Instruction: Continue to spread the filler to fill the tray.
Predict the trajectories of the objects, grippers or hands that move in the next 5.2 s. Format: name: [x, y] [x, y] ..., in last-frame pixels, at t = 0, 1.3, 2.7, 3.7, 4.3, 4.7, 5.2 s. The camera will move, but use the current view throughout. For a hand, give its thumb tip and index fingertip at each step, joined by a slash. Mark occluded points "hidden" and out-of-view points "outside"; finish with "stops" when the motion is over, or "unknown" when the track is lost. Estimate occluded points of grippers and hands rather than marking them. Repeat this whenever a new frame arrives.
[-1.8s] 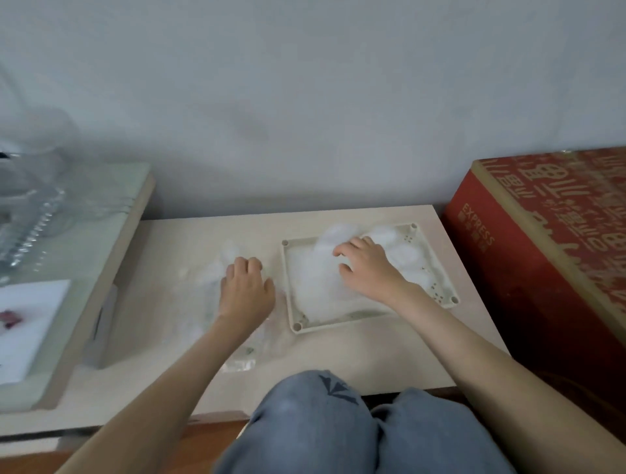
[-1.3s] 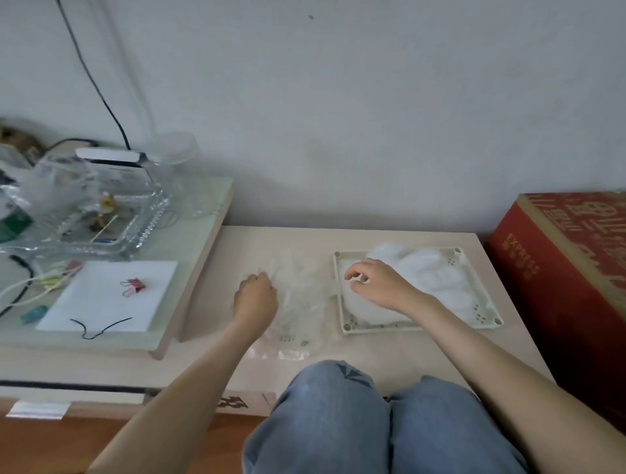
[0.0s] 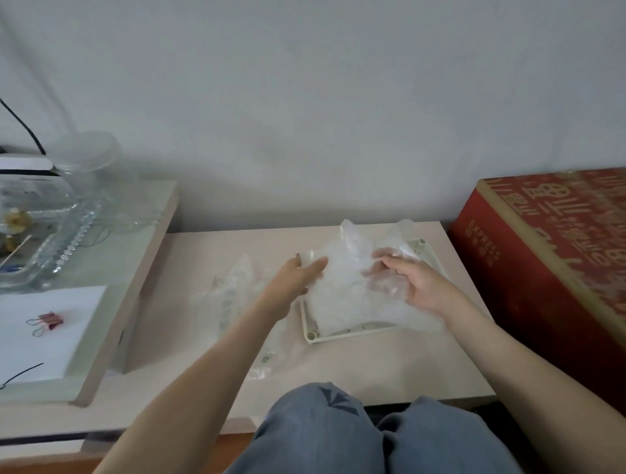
clear disposable plastic glove: [360, 279] [371, 287] [378, 288] [379, 284] [371, 287] [379, 286] hidden
left hand: [327, 258]/[322, 265] [365, 278]/[355, 268] [355, 283]/[353, 259] [359, 289]/[351, 262] [359, 283]/[351, 259] [273, 308]/[254, 287] [239, 285]/[235, 289]
right hand: [381, 259]/[371, 258] [379, 274]/[376, 270] [410, 285]/[394, 293] [427, 286]/[422, 277] [368, 293]/[368, 266] [333, 298]/[322, 272] [291, 287]/[295, 298]

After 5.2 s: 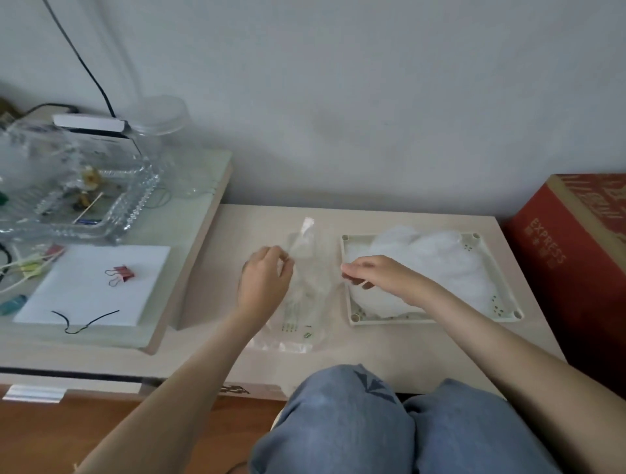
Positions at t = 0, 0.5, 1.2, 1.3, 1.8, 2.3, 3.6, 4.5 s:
clear disposable plastic glove: [301, 277] [377, 248] [412, 266] [414, 270] [410, 277] [424, 279] stops
left hand: [287, 259]/[283, 263] [367, 232]/[364, 229] [376, 250]/[375, 258] [372, 254]/[375, 260] [360, 255]/[360, 260] [400, 272]/[391, 254] [403, 280]/[399, 245] [414, 274]/[399, 246]
right hand: [341, 267]/[342, 278] [371, 233]/[363, 228] [451, 249]/[448, 250] [453, 256]/[454, 258] [460, 270]/[465, 261] [467, 277]/[459, 268] [474, 240]/[468, 245] [444, 274]/[451, 277]

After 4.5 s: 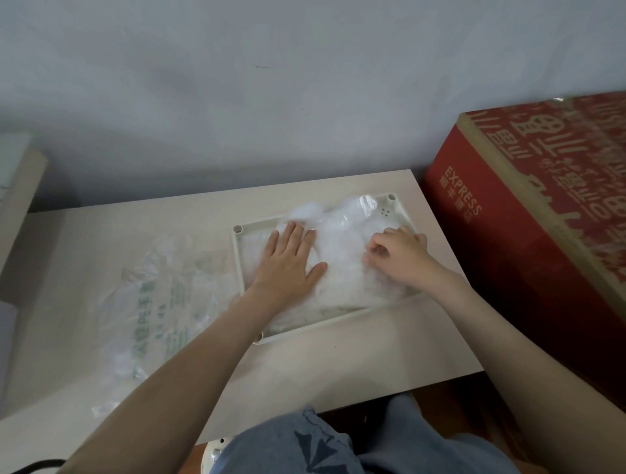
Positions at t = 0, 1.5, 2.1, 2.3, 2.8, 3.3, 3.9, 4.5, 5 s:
clear disposable plastic glove: [344, 262] [341, 263] [334, 257] [337, 258] [339, 259] [333, 260] [344, 255] [323, 257] [327, 262]
left hand: [326, 260]/[309, 226] [326, 271]/[312, 222] [329, 270]/[309, 222] [329, 270]/[308, 221] [330, 268]/[309, 221] [330, 268]/[314, 220] [329, 269]/[311, 218] [329, 271]/[307, 218] [304, 235]/[300, 227]
right hand: [362, 251]/[369, 253] [360, 248]/[352, 219] [340, 230]/[345, 207] [331, 237]/[327, 229] [331, 218]/[332, 226] [335, 243]/[322, 216] [379, 190]/[368, 195] [334, 242]/[344, 211] [343, 229]/[345, 203]

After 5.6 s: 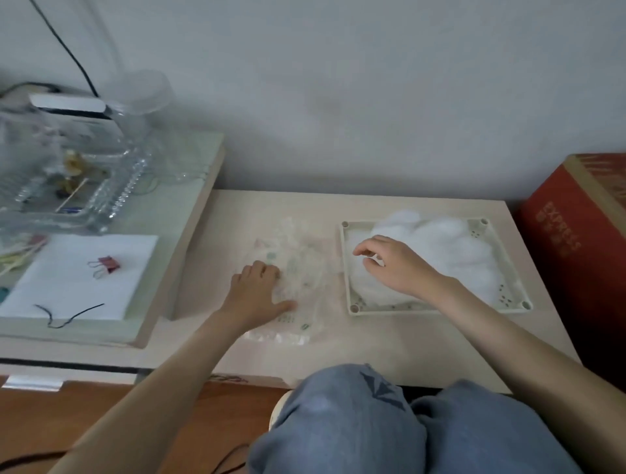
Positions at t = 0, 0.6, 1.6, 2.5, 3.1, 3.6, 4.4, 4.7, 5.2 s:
clear disposable plastic glove: [289, 274] [302, 263] [431, 250] [415, 263] [426, 265] [428, 265] [408, 267] [404, 266] [410, 270]
left hand: [297, 297]/[279, 270] [302, 245]/[298, 249] [404, 242]/[406, 244] [375, 236]/[374, 242] [394, 246]/[391, 225] [402, 271]/[386, 260] [387, 246]/[389, 230] [390, 228]/[389, 222] [390, 227]/[390, 224]
right hand: [367, 257]/[354, 252] [331, 232]/[323, 268] [460, 232]/[454, 219] [447, 245]/[446, 243] [464, 252]/[464, 253] [458, 243]/[458, 245] [418, 229]/[416, 223] [424, 219]/[414, 212] [401, 224]/[407, 212]

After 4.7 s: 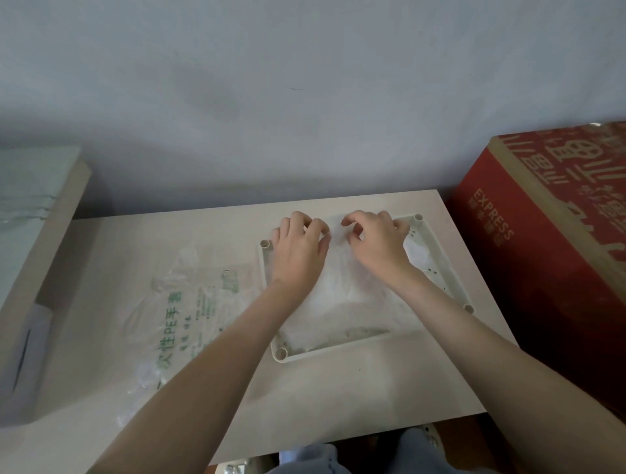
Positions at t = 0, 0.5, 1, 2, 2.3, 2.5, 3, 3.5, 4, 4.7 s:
clear disposable plastic glove: [340, 283] [346, 288] [348, 284] [360, 277] [370, 274] [373, 274] [357, 273] [361, 279] [353, 295] [353, 295]
left hand: [320, 240]/[317, 234] [318, 242]/[317, 238] [326, 235]/[318, 240] [353, 278]/[346, 255] [355, 279]/[342, 241] [354, 283]/[343, 238] [350, 286]/[340, 245] [353, 286]/[338, 249] [270, 268]/[272, 251] [145, 328]/[149, 326]
right hand: [355, 226]/[344, 219] [330, 236]/[336, 221] [344, 220]/[339, 226] [353, 294]/[351, 252] [385, 270]/[387, 241] [390, 253]/[396, 243] [355, 258]/[364, 230] [374, 260]/[378, 232] [360, 261]/[350, 232] [280, 297]/[275, 281]

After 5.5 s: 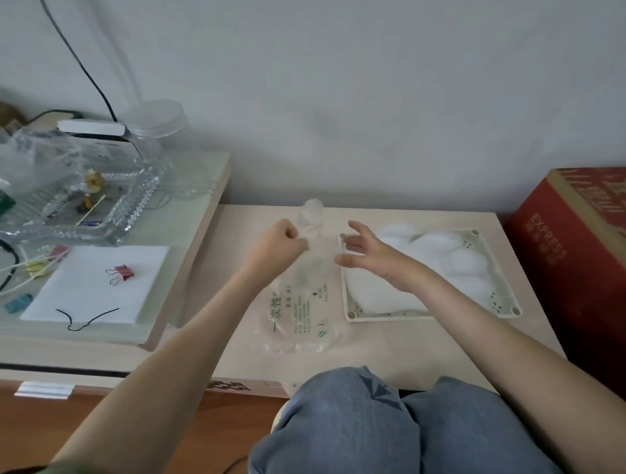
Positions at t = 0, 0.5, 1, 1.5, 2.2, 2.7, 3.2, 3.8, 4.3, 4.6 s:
clear disposable plastic glove: [298, 264] [391, 261] [428, 272] [425, 272] [423, 266] [422, 266] [424, 268] [426, 274] stops
left hand: [304, 243]/[295, 240] [375, 254]/[379, 236] [401, 244]/[401, 247] [386, 241]/[381, 250] [374, 236]/[367, 242] [375, 232]/[367, 238] [374, 240]/[360, 234] [406, 281]/[401, 247] [402, 281]/[397, 248] [402, 279]/[396, 247]
right hand: [332, 258]/[346, 223] [408, 239]/[406, 236] [428, 272]/[414, 262] [428, 257]/[442, 250] [450, 229]/[450, 222] [431, 260]/[431, 245] [458, 242]/[456, 237] [444, 277]/[448, 278] [441, 292]/[435, 278] [446, 291]/[447, 290]

